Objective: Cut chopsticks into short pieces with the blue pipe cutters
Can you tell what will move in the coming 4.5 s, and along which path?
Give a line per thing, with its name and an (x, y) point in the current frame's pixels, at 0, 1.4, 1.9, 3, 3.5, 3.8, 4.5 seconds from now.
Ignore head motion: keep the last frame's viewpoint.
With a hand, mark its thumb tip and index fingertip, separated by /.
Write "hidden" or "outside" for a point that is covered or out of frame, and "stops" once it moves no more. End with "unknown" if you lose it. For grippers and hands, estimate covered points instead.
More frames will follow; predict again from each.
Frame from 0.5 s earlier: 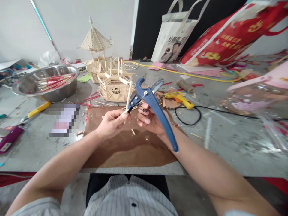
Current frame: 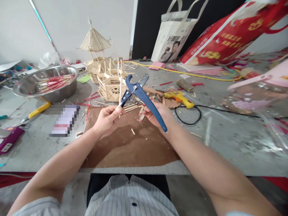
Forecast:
blue pipe cutters: (140, 95) (138, 96) (142, 101) (140, 104) (131, 114) (132, 111) (136, 109)
bare wooden chopstick: (121, 92) (119, 92) (130, 98) (132, 114) (128, 119) stops
left hand: (121, 110)/(123, 114) (121, 109)/(123, 114) (130, 115)/(130, 120) (133, 124)/(131, 129) (132, 126)/(130, 130) (133, 126)/(130, 130) (131, 122)/(130, 128)

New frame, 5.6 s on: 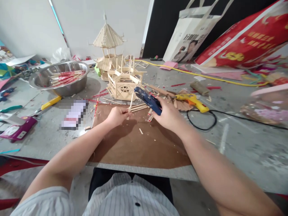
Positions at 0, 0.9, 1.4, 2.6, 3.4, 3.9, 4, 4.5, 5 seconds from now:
blue pipe cutters: (149, 101) (142, 111) (139, 112) (148, 127) (149, 127) (149, 127) (150, 129) (150, 129) (155, 127)
bare wooden chopstick: (132, 102) (132, 100) (135, 102) (137, 118) (137, 118) (137, 117) (137, 118) (137, 117) hidden
short chopstick pieces: hidden hidden hidden (128, 129) (127, 129) (128, 128) (127, 128) (128, 128) (130, 121)
left hand: (132, 114)/(130, 118) (126, 110)/(125, 116) (126, 112)/(124, 116) (134, 127)/(131, 130) (134, 127)/(131, 130) (133, 127)/(130, 130) (133, 127)/(130, 130) (134, 127)/(130, 130) (136, 121)/(133, 125)
right hand: (153, 112)/(154, 98) (150, 120)/(146, 108) (148, 121)/(144, 109) (147, 134)/(156, 138) (149, 134)/(156, 138) (141, 125)/(155, 139) (142, 120)/(156, 140) (144, 119)/(156, 139) (152, 113)/(154, 135)

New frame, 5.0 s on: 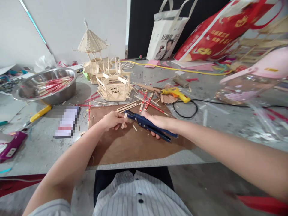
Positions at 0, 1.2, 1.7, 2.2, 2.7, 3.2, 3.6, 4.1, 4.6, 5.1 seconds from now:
bare wooden chopstick: hidden hidden (135, 89) (127, 111) (126, 114) (127, 113) (126, 113) (136, 110) (141, 107) hidden
short chopstick pieces: (124, 121) (120, 111) (120, 112) (124, 112) (124, 114) (125, 114) (125, 115) (123, 114) stops
left hand: (130, 120)/(127, 124) (125, 109)/(123, 113) (123, 111)/(121, 115) (129, 110)/(128, 113) (128, 115)/(126, 119) (127, 116)/(125, 121) (127, 117)/(126, 120) (127, 114)/(126, 119) stops
right hand: (143, 111)/(148, 130) (138, 93)/(140, 93) (139, 95)/(140, 95) (129, 115)/(130, 117) (131, 117)/(131, 117) (131, 116)/(127, 112) (128, 114)/(126, 113) (138, 108)/(138, 109) (145, 105)/(141, 104) (142, 110)/(137, 112)

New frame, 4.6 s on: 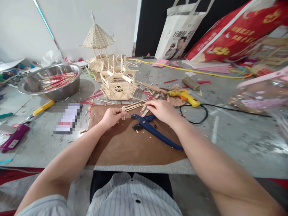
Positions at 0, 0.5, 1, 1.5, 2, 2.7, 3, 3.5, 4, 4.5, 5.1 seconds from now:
short chopstick pieces: (123, 113) (124, 113) (121, 109) (123, 111) (124, 114) (127, 119) stops
long wooden chopstick: hidden hidden hidden (142, 93) (146, 94) (148, 101) (146, 103) (150, 100) (147, 102) stops
long wooden chopstick: hidden hidden hidden (143, 94) (148, 94) (149, 102) (146, 104) (151, 101) (148, 103) stops
red chopstick wrapper: hidden hidden hidden (143, 94) (147, 94) (142, 109) (140, 111) (146, 105) (142, 108) (139, 111) (142, 109)
left hand: (127, 113)/(126, 117) (127, 113)/(126, 117) (124, 108)/(124, 110) (132, 112)/(129, 118) (135, 118)/(132, 122) (135, 121)/(129, 128) stops
right hand: (148, 106)/(145, 104) (145, 111)/(139, 112) (146, 109)/(142, 110) (141, 117)/(130, 102) (150, 101)/(154, 88) (146, 101)/(141, 105) (145, 101)/(140, 106) (153, 95)/(148, 101) (147, 100)/(143, 105) (139, 107)/(137, 112) (161, 90)/(155, 93)

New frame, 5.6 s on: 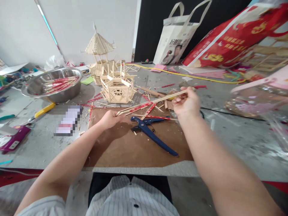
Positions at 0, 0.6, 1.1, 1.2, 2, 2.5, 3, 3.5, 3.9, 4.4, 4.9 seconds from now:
blue pipe cutters: (147, 129) (147, 129) (147, 129) (147, 129) (146, 124) (154, 115) (155, 111) stops
short chopstick pieces: (118, 113) (107, 106) (123, 112) (122, 112) (116, 110) (119, 111) (127, 117) stops
long wooden chopstick: (160, 100) (179, 86) (134, 111) (133, 111) (122, 106) (126, 108) (138, 112) (145, 107) (153, 101) (149, 103) (154, 103)
long wooden chopstick: (160, 101) (179, 88) (131, 111) (129, 113) (121, 109) (124, 109) (136, 113) (143, 108) (152, 101) (148, 103) (152, 100)
red chopstick wrapper: (137, 108) (123, 100) (126, 103) stops
left hand: (125, 116)/(119, 123) (114, 108)/(109, 109) (129, 111)/(126, 119) (130, 112)/(125, 120) (125, 111)/(123, 114) (129, 114)/(125, 117) (137, 123)/(135, 124) (131, 119)/(134, 120) (132, 126)/(135, 125) (126, 126)/(127, 127) (131, 121)/(129, 121)
right hand: (187, 88)/(182, 89) (198, 83)/(191, 82) (133, 128)/(126, 124) (131, 130)/(124, 127) (136, 133)/(135, 131) (147, 115)/(142, 117) (131, 117)/(130, 118) (137, 113)/(138, 113) (144, 106)/(142, 108) stops

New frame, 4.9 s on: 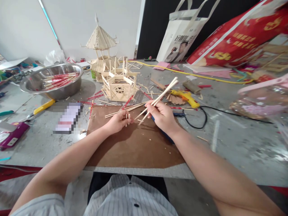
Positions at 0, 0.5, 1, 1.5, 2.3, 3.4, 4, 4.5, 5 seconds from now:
short chopstick pieces: (127, 116) (129, 117) (130, 118) (131, 120) (131, 119) (132, 119) (132, 120) (129, 120) (128, 120)
long wooden chopstick: (158, 102) (150, 104) (147, 104) (143, 103) (141, 103) (141, 102) (140, 102) (130, 101) (130, 101)
long wooden chopstick: (156, 99) (149, 106) (146, 106) (144, 106) (135, 106) (136, 106) (135, 106) (156, 105) (164, 100)
left hand: (132, 120)/(130, 120) (132, 121)/(130, 122) (132, 122)/(133, 122) (134, 123)/(134, 123) (134, 123)/(132, 125) (134, 125)/(134, 126) (136, 124)/(134, 127) (134, 120)/(133, 125) (134, 121)/(133, 125)
right hand: (148, 106)/(145, 107) (140, 112)/(138, 114) (138, 113)/(137, 115) (137, 113)/(135, 114) (134, 119)/(131, 118) (133, 119)/(132, 119) (133, 119)/(131, 118) (153, 98)/(153, 103) (156, 99)/(151, 99)

